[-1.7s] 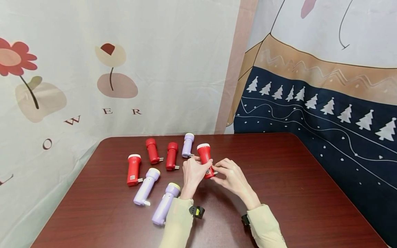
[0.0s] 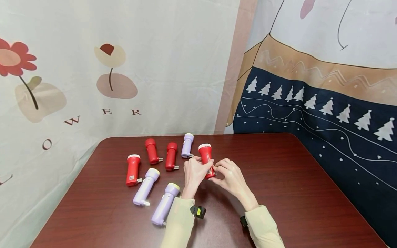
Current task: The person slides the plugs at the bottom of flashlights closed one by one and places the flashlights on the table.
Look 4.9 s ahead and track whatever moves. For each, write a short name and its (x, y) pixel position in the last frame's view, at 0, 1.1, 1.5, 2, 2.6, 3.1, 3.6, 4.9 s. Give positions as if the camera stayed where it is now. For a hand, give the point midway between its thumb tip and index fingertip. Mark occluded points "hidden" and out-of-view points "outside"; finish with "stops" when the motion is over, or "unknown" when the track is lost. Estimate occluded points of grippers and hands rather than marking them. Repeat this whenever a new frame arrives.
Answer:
red flashlight with white rim: (208, 161) (208, 161) (208, 162) (215, 158) (241, 161) (247, 165) stops
left hand: (202, 160) (203, 161) (204, 161) (210, 159) (238, 160) (243, 163) (243, 163) (192, 141)
right hand: (206, 176) (206, 176) (206, 176) (216, 169) (247, 160) (251, 162) (250, 162) (241, 164)

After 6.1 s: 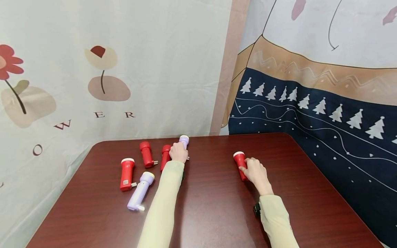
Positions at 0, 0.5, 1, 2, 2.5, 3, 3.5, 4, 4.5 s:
lavender flashlight with yellow rim: (184, 145) (185, 144) (190, 140) (199, 153) (202, 158) (204, 159) (206, 159) stops
left hand: (178, 150) (179, 147) (184, 144) (194, 154) (196, 158) (199, 159) (201, 160) stops
right hand: (237, 165) (238, 165) (238, 165) (238, 165) (227, 163) (212, 171) (207, 173) stops

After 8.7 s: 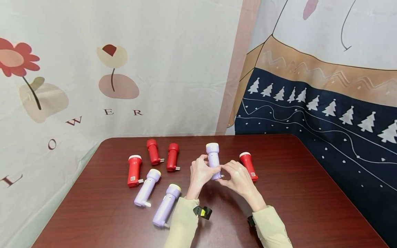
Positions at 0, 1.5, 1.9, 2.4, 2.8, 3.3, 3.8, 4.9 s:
lavender flashlight with yellow rim: (214, 161) (214, 161) (215, 161) (215, 162) (216, 161) (216, 162) (218, 163) (236, 168)
left hand: (209, 162) (209, 163) (209, 163) (210, 163) (211, 162) (212, 163) (214, 166) (233, 170)
right hand: (212, 175) (212, 175) (212, 175) (213, 175) (214, 174) (218, 172) (242, 164) (244, 167)

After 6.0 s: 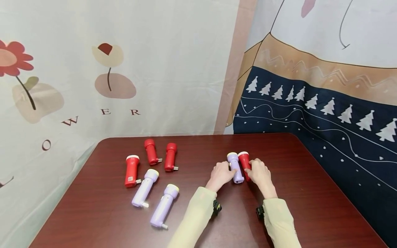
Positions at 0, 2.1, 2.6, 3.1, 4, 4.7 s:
lavender flashlight with yellow rim: (164, 206) hidden hidden (174, 192) (187, 175) (198, 168)
right hand: (242, 167) (223, 167) (228, 170) (230, 170) stops

